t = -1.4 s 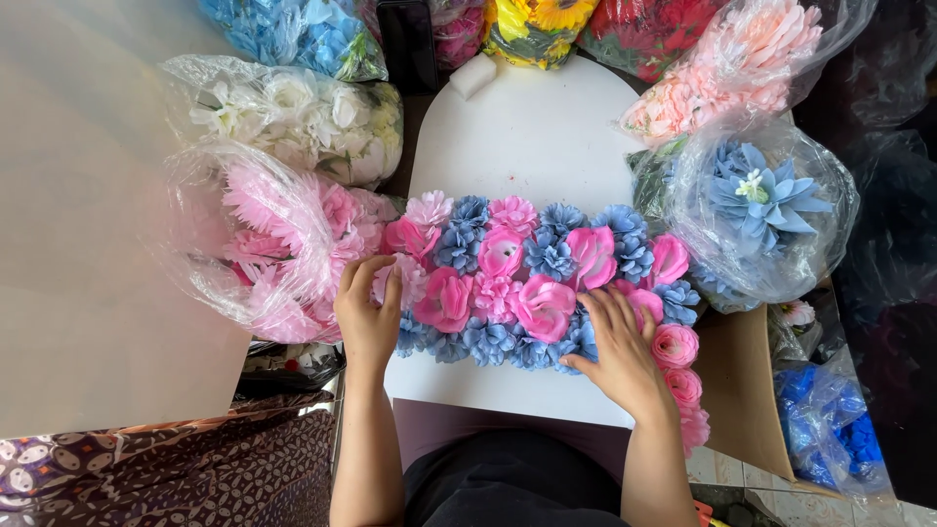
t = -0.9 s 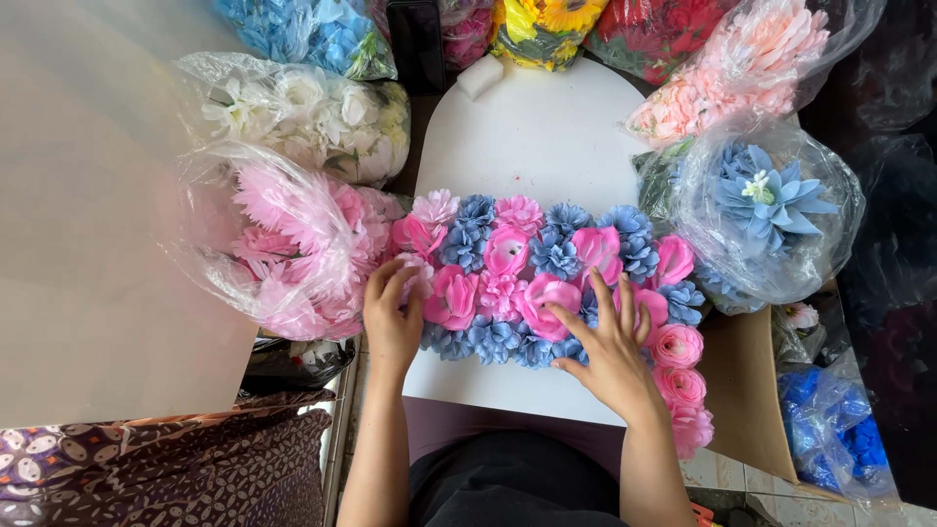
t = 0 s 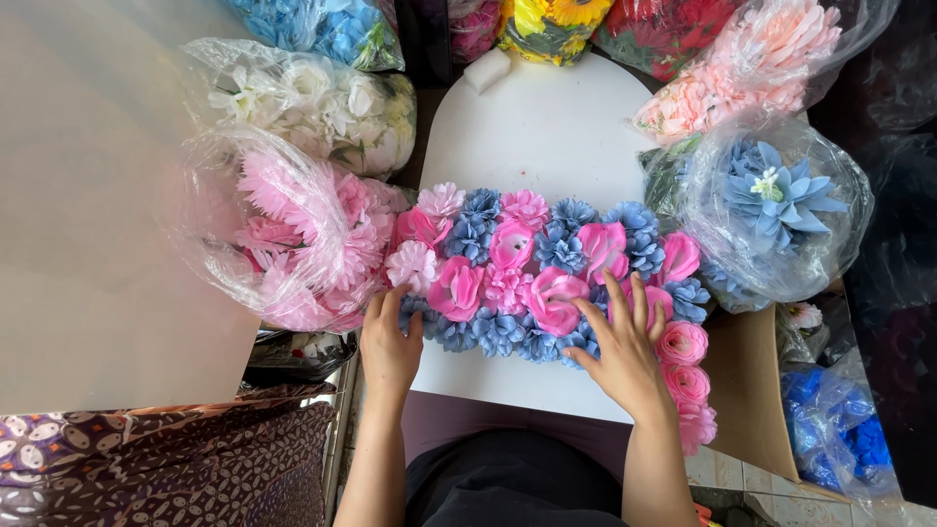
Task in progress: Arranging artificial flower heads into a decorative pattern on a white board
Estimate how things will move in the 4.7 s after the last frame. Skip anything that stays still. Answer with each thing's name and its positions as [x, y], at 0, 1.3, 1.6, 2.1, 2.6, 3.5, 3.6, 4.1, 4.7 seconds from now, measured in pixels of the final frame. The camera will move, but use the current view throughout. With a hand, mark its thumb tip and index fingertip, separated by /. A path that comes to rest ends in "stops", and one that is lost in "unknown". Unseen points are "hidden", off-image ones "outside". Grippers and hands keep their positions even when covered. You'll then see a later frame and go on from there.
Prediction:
pale pink ruffled flower head: [441, 201] [441, 201] [441, 201] [441, 201] [446, 196] [443, 165] [453, 167] [575, 305] [608, 336]
left hand: [418, 317]/[408, 287] [522, 338]/[469, 259] [550, 243]/[544, 203] [573, 215]/[547, 194] [444, 214]/[436, 199] [437, 173]/[428, 183] [451, 173]/[439, 188] [570, 323]/[571, 308] [606, 343]/[607, 335]
right hand: [565, 354]/[576, 302] [758, 342]/[757, 322] [763, 352]/[761, 343] [689, 375]/[709, 375] [674, 380]/[680, 379] [673, 378]/[684, 387] [676, 375]/[683, 382] [611, 389]/[628, 345] [659, 362]/[652, 368]

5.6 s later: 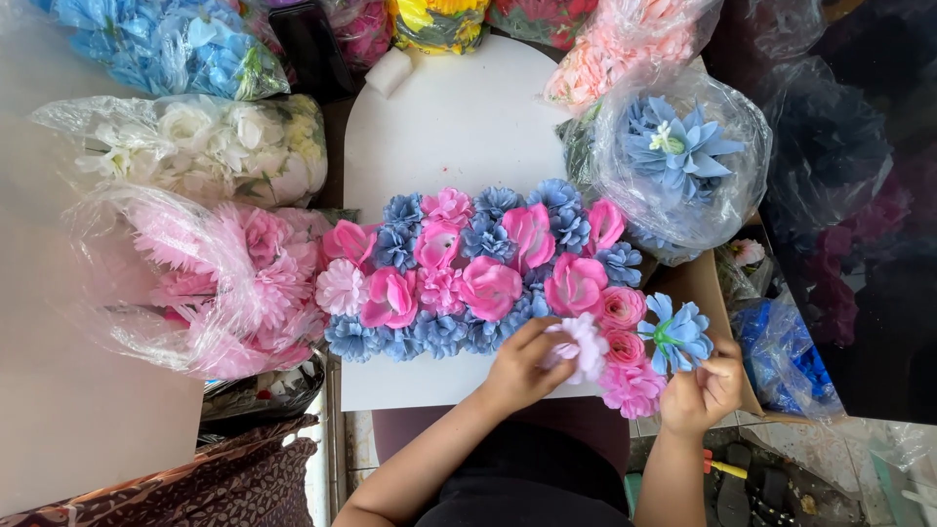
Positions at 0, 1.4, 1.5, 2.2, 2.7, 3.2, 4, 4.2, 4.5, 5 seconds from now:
pale pink ruffled flower head: [578, 347] [571, 329] [571, 329] [571, 329] [552, 336] [569, 334] stops
dusty blue flower head: [675, 332] [316, 184] [338, 187] [369, 219] [365, 217] [358, 215] stops
left hand: [572, 361]/[569, 338] [331, 189]/[313, 186] [347, 199]/[332, 192] [363, 237]/[362, 231] [363, 236]/[358, 207] [336, 216]/[335, 202] [505, 316]/[507, 301] [512, 293]/[511, 268] [543, 296]/[541, 260] [482, 324]/[484, 303]
right hand: [680, 356]/[696, 361] [498, 358]/[498, 347] [499, 356]/[500, 345] [495, 354]/[493, 344] [545, 337]/[546, 328] [616, 325]/[622, 318] [643, 369]/[649, 335] [624, 397]/[643, 335] [624, 395]/[641, 333] [616, 396]/[631, 333]

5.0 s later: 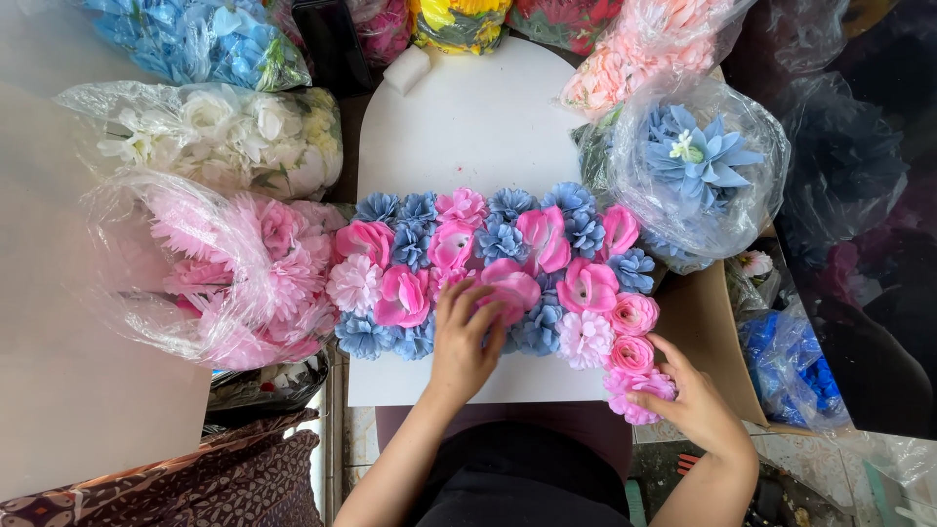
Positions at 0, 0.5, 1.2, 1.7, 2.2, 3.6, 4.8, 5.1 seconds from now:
bright pink ruffled flower head: [638, 392] [637, 393] [630, 392] [632, 395] [651, 405] [530, 280] [556, 271] [554, 273]
dusty blue flower head: [550, 281] [550, 281] [550, 281] [550, 281] [550, 281] [617, 288] [641, 386] [644, 388]
left hand: [501, 322]/[504, 301] [439, 322]/[429, 305] [472, 345]/[473, 328] [505, 361]/[504, 343] [545, 405]/[551, 381] [542, 305]/[529, 297] [550, 285]/[541, 288] [547, 289]/[539, 283]
right hand: [628, 402]/[645, 339] [641, 400]/[647, 336] [640, 397]/[647, 330] [643, 407]/[648, 324] [684, 423]/[681, 342] [624, 299]/[624, 308] [650, 396]/[656, 386] [653, 398]/[658, 386]

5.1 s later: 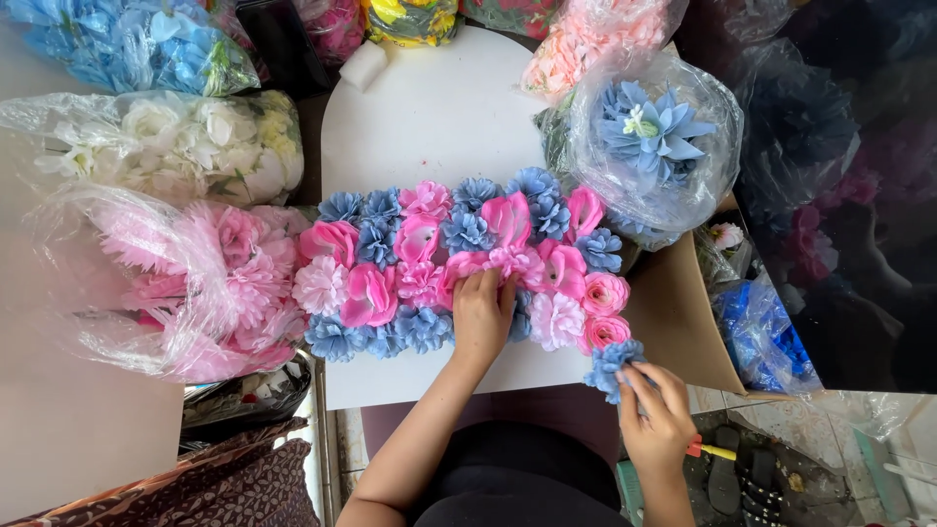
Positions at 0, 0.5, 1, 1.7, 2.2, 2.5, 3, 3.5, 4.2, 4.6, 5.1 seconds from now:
dusty blue flower head: [613, 369] [599, 372] [603, 374] [601, 377] [606, 378] [608, 378] [609, 379] [612, 376] [603, 378] [581, 377] [581, 377]
left hand: [512, 280]/[503, 275] [517, 282]/[507, 278] [481, 292]/[473, 280] [483, 296]/[479, 284] [573, 352]/[577, 338] [582, 366]/[589, 349] [576, 366]/[585, 348] [572, 364]/[582, 346] [570, 364]/[578, 349] [443, 247]/[432, 228] [429, 232]/[430, 235]
right hand: [623, 379]/[626, 366] [612, 379]/[603, 364] [601, 379]/[614, 374] [610, 384]/[626, 339] [615, 381]/[636, 331] [613, 382]/[640, 332] [616, 383]/[641, 337] [621, 377]/[641, 337] [610, 381]/[627, 336] [585, 334]/[606, 309] [458, 261]/[443, 230]

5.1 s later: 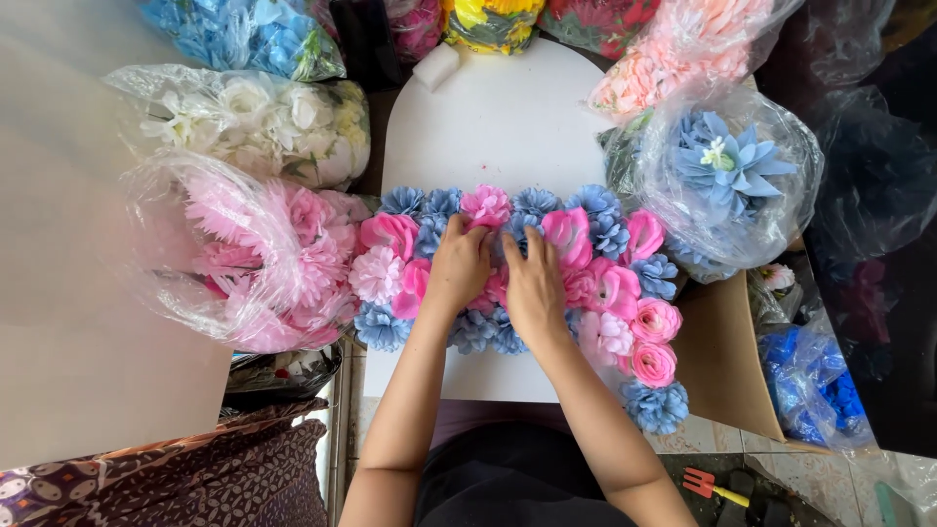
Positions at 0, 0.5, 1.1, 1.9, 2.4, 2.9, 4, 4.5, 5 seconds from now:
left hand: [491, 235]/[490, 239] [488, 236]/[489, 255] [490, 237]/[487, 256] [477, 257]/[475, 245] [484, 312]/[460, 288] [458, 307]/[440, 287] [382, 297]/[374, 273] [379, 301]/[378, 280] [390, 305]/[371, 283]
right hand: [517, 267]/[507, 236] [531, 253]/[513, 245] [529, 246]/[516, 235] [518, 268]/[515, 245] [610, 290]/[616, 263] [667, 304]/[676, 281] [562, 310]/[554, 289] [437, 338]/[415, 321] [499, 335]/[493, 301]

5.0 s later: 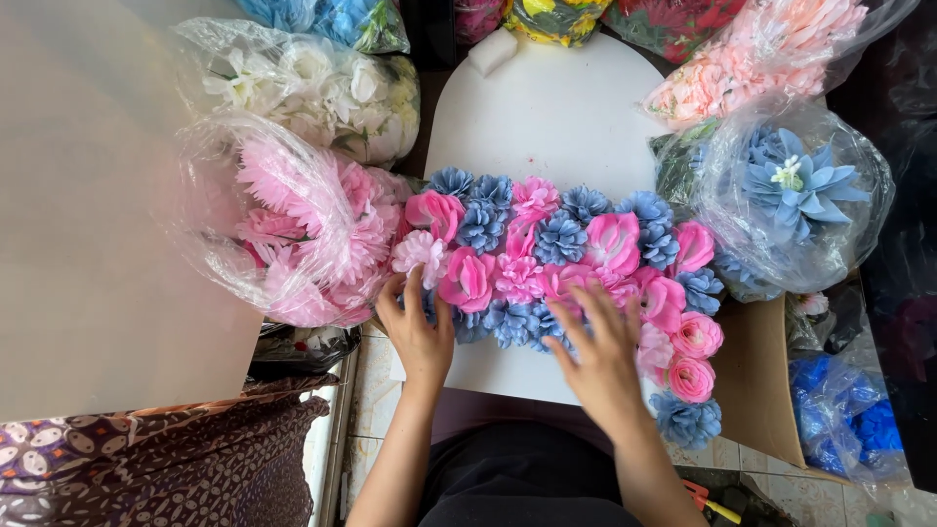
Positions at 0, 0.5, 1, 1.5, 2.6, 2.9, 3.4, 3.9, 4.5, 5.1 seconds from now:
pale pink ruffled flower head: [653, 350] [642, 351] [642, 350] [572, 347] [391, 319] [376, 321] [388, 309] [397, 312] [388, 315] [405, 315]
left hand: [437, 291]/[423, 266] [577, 351]/[588, 331] [587, 357]/[599, 341] [564, 380]/[572, 350] [408, 323]/[399, 333] [403, 321]/[393, 332] [405, 313]/[397, 328] [413, 322]/[403, 330] [412, 322]/[398, 331] [426, 322]/[412, 328]
right hand: [546, 333]/[546, 299] [624, 384]/[643, 340] [652, 364]/[644, 359] [563, 371]/[562, 361] [438, 319]/[429, 314] [438, 318]/[427, 314] [440, 316]/[437, 314] [439, 315]/[430, 303] [438, 318]/[426, 305] [455, 316]/[455, 298]

